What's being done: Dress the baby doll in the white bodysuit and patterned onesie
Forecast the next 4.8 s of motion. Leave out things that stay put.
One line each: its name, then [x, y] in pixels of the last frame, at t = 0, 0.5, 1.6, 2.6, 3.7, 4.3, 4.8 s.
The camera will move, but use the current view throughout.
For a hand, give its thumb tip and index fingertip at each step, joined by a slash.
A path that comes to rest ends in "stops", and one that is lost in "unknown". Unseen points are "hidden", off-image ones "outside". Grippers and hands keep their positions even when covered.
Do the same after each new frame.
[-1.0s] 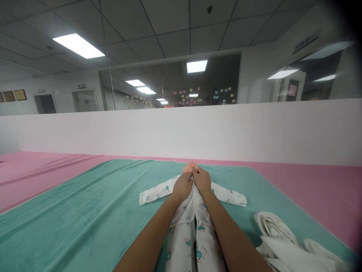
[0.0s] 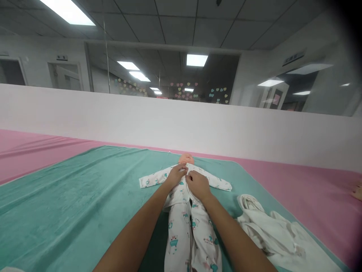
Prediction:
white patterned baby top: [186, 185] [188, 186] [188, 185] [189, 181] [193, 182] [190, 183] [188, 182]
left hand: [186, 172]/[189, 172] [186, 172]/[190, 173] [188, 172]/[191, 173] [186, 188]/[192, 184] [192, 191]/[194, 184] [168, 176]/[169, 175] [136, 177]/[138, 175]
right hand: [189, 176]/[191, 182] [193, 177]/[197, 180] [193, 174]/[199, 178] [193, 191]/[194, 196] [216, 185]/[219, 190] [224, 189]/[225, 194] [231, 189]/[231, 192]

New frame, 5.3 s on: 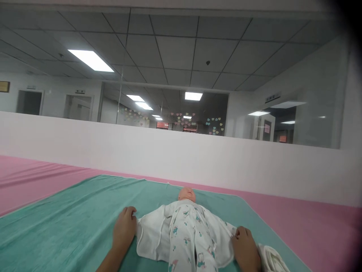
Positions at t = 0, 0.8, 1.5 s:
baby doll: [189, 224] [189, 224] [197, 214]
white patterned baby top: [189, 227] [187, 219] [172, 220]
left hand: [131, 216]/[136, 213] [163, 218]/[165, 207] [164, 219]/[162, 207]
right hand: [238, 236]/[235, 236] [206, 217]/[203, 212] [167, 218]/[166, 211]

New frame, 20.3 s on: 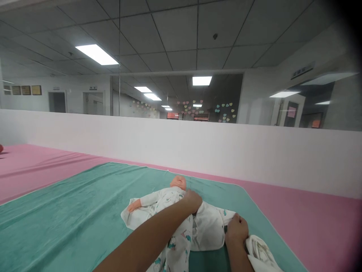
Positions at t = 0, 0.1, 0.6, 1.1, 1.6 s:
baby doll: [174, 208] [171, 207] [158, 208] [165, 209] [163, 212]
white patterned baby top: [205, 225] [204, 225] [202, 228] stops
left hand: [197, 208]/[198, 206] [193, 203]/[196, 201] [176, 189]/[176, 186] [198, 214]/[196, 203] [159, 198]/[158, 195]

